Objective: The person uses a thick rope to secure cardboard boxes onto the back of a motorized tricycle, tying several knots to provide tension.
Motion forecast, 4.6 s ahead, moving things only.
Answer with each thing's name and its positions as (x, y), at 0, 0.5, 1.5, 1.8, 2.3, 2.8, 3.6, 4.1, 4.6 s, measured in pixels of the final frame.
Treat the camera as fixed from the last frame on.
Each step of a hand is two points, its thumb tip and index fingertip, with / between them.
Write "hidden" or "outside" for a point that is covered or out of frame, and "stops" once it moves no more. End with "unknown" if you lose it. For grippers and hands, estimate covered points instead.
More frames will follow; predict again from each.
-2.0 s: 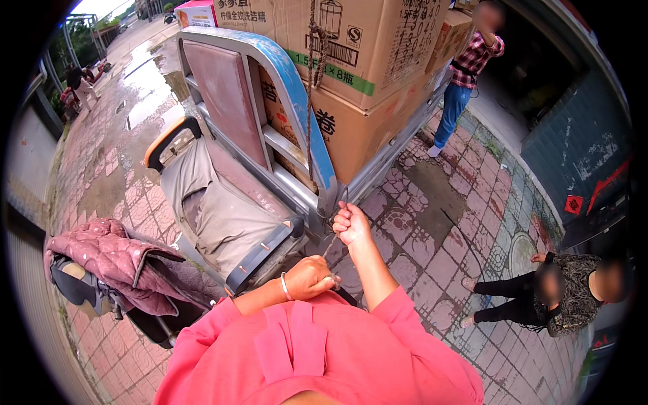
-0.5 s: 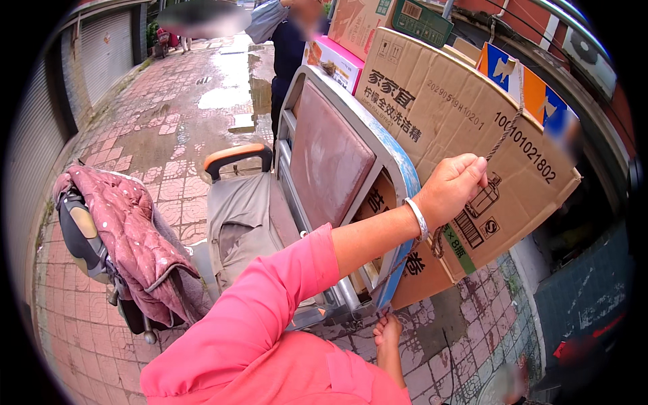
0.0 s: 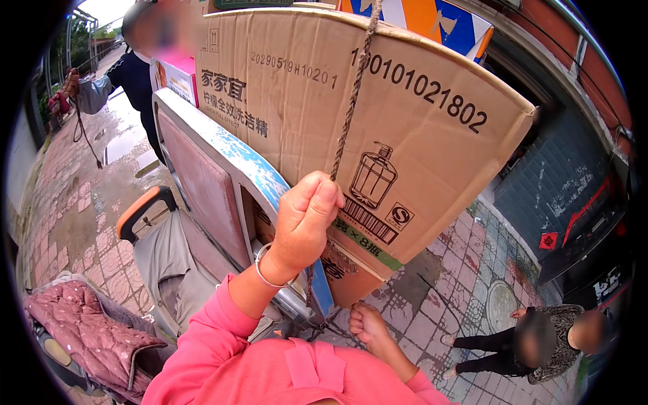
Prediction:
thick brown twisted rope: (338, 157) (305, 219) (308, 238) (302, 232) (311, 237) (322, 247) (312, 244) (320, 247) (316, 249)
left hand: (329, 183)/(337, 206) (319, 85)/(356, 94) (327, 127)/(357, 142) (325, 96)/(358, 102) (325, 72)/(354, 81) (330, 90)/(356, 101) (321, 68)/(347, 78) (333, 78)/(355, 87) (339, 72)/(359, 73)
right hand: (354, 307)/(358, 310) (348, 311)/(346, 312) (350, 311)/(344, 312) (346, 312)/(340, 313) (346, 309)/(341, 310) (352, 308)/(348, 311) (342, 307)/(338, 310) (353, 309)/(347, 309) (348, 314)/(345, 316)

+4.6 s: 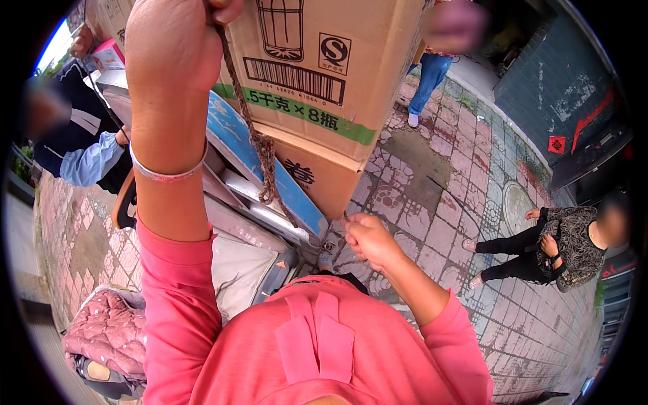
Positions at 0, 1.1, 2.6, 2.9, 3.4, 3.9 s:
thick brown twisted rope: (263, 147) (280, 144) (247, 177) (257, 171) (268, 145) (277, 142)
left hand: outside (316, 285)/(326, 277) (217, 8)/(253, 19) (231, 13)/(266, 14) (301, 234)/(304, 218) (278, 210)/(275, 206)
right hand: (345, 225)/(342, 228) (322, 316)/(328, 313) (333, 265)/(330, 264) (324, 236)/(326, 243) (284, 242)/(293, 248) (315, 223)/(318, 216)

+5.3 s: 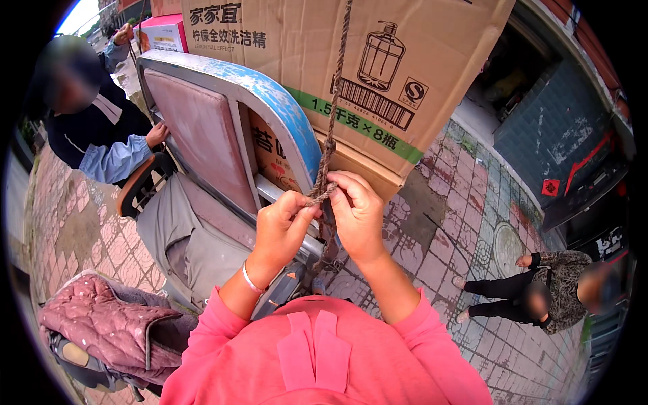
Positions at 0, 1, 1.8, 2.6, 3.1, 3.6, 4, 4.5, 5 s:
thick brown twisted rope: (328, 150) (337, 159) (331, 167) (310, 171) (329, 141) (322, 154) (305, 153) (273, 151) (271, 151)
left hand: (314, 206)/(310, 207) (316, 204)/(311, 204) (322, 204)/(317, 198) (322, 208)/(315, 203) (315, 197)/(310, 195) (332, 233)/(319, 237) (325, 231)/(314, 236) (318, 232)/(306, 238) (313, 233)/(301, 239)
right hand: (335, 186)/(331, 175) (330, 201)/(332, 170) (340, 238)/(340, 229) (322, 256)/(322, 265) (344, 251)/(344, 264) (374, 289)/(373, 299) (346, 292)/(343, 283) (340, 253)/(343, 247) (347, 271)/(349, 263)

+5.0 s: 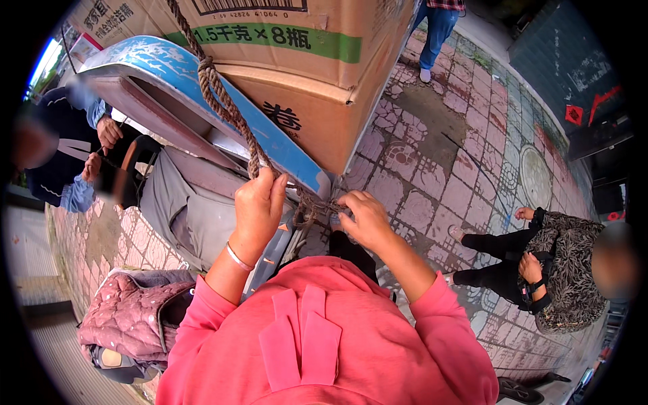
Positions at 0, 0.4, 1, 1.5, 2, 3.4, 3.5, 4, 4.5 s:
thick brown twisted rope: (218, 96) (225, 95) (233, 82) (226, 84) (215, 86) (221, 106) (225, 105) (232, 104) (287, 92)
left hand: (284, 178)/(270, 189) (285, 183)/(271, 194) (287, 171)/(273, 183) (288, 168)/(274, 180) (289, 167)/(278, 180) (287, 174)/(279, 181) (289, 173)/(280, 182) (286, 175)/(280, 179) (295, 163)/(266, 179)
right hand: (342, 215)/(344, 204) (297, 215)/(303, 204) (290, 204)/(296, 187) (310, 229)/(315, 233) (392, 275)/(399, 264) (376, 149)/(371, 152) (378, 145)/(371, 151) (380, 149)/(374, 167) (371, 173)/(378, 158)

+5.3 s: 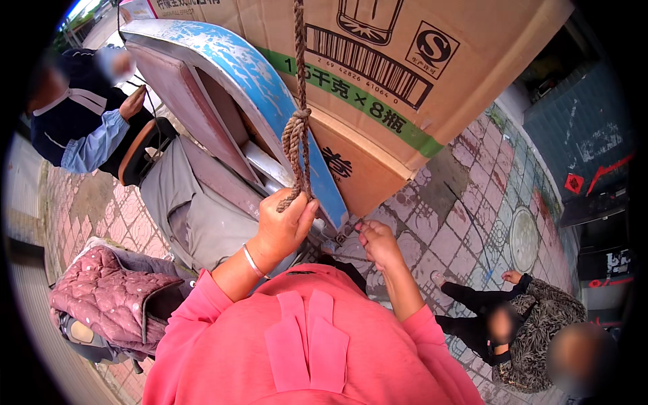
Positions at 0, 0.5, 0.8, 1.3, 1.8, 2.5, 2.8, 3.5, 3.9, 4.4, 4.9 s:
thick brown twisted rope: (298, 132) (303, 126) (327, 112) (360, 116) (365, 125) (369, 136) (376, 143) (378, 144) (366, 123) (355, 127) (356, 128)
left hand: (317, 206)/(303, 213) (316, 237)/(305, 245) (325, 246)/(335, 235) (330, 241)/(335, 237) (310, 217)/(320, 213) (315, 209)/(325, 213) (314, 210)/(325, 218) (312, 212)/(323, 219) (310, 207)/(321, 212) (314, 208)/(325, 213) (315, 209)/(325, 216)
right hand: (363, 224)/(356, 228) (359, 227)/(353, 225) (339, 252)/(333, 248) (319, 268)/(324, 265) (336, 245)/(340, 242) (332, 201)/(327, 189) (342, 199)/(336, 189) (319, 256)/(325, 248) (308, 262)/(309, 255) (326, 187)/(328, 182) (326, 181)/(335, 173)

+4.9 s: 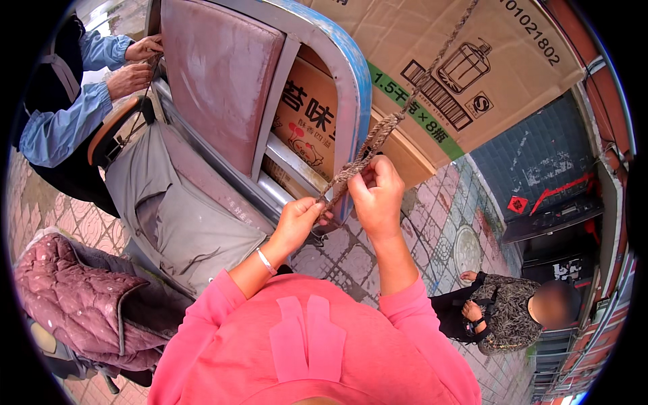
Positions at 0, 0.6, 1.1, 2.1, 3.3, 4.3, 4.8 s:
thick brown twisted rope: (377, 137) (376, 147) (362, 135) (333, 116) (302, 117) (319, 106) (371, 113)
left hand: (322, 204)/(329, 211) (319, 206)/(327, 212) (319, 206)/(324, 214) (323, 219)/(321, 217) (318, 225)/(321, 218) (315, 237)/(327, 225) (327, 228)/(324, 221)
right hand: (355, 174)/(364, 168) (358, 186)/(365, 175) (363, 213)/(360, 208) (333, 253)/(333, 249) (301, 247)/(302, 245) (322, 279)/(326, 281) (320, 297)/(331, 291)

